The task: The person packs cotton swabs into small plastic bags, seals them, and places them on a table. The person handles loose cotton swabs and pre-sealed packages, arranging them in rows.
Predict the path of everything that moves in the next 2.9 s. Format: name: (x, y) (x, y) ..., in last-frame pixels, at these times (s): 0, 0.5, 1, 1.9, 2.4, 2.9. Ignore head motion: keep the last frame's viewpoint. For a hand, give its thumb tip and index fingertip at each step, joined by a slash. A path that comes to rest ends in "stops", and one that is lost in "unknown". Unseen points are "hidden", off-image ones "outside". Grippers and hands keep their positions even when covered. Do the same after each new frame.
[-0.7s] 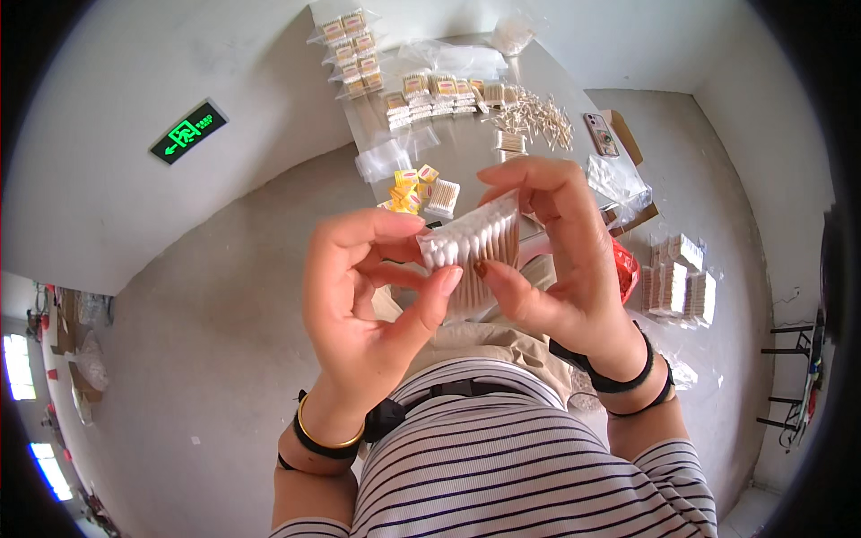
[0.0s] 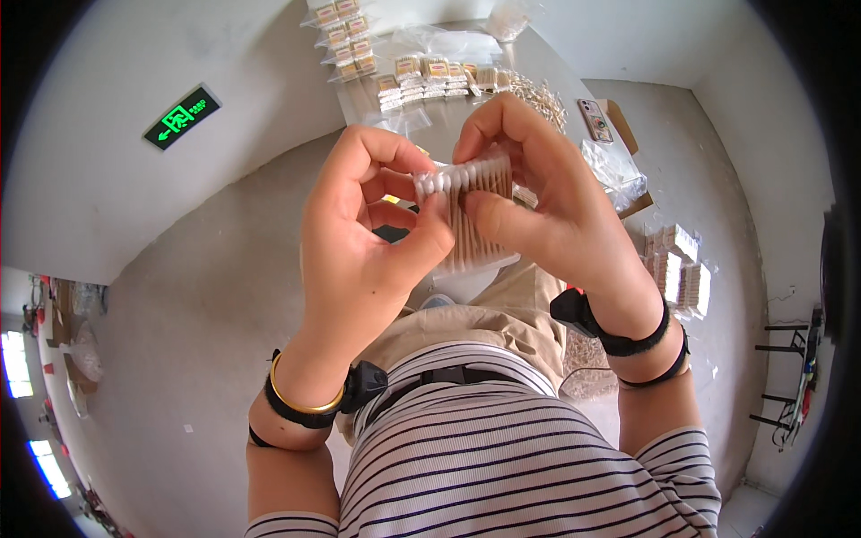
clear plastic bag of cotton swabs: (468, 215) (483, 219) (479, 234) (484, 227) (478, 221) (477, 215)
left hand: (445, 203)/(420, 168) (447, 206)/(431, 178) (455, 216)/(433, 181) (457, 214)/(445, 187) stops
right hand: (481, 208)/(471, 160) (489, 210)/(484, 165) (494, 227)/(477, 173) (492, 213)/(477, 168) (485, 213)/(473, 178) (487, 211)/(473, 175)

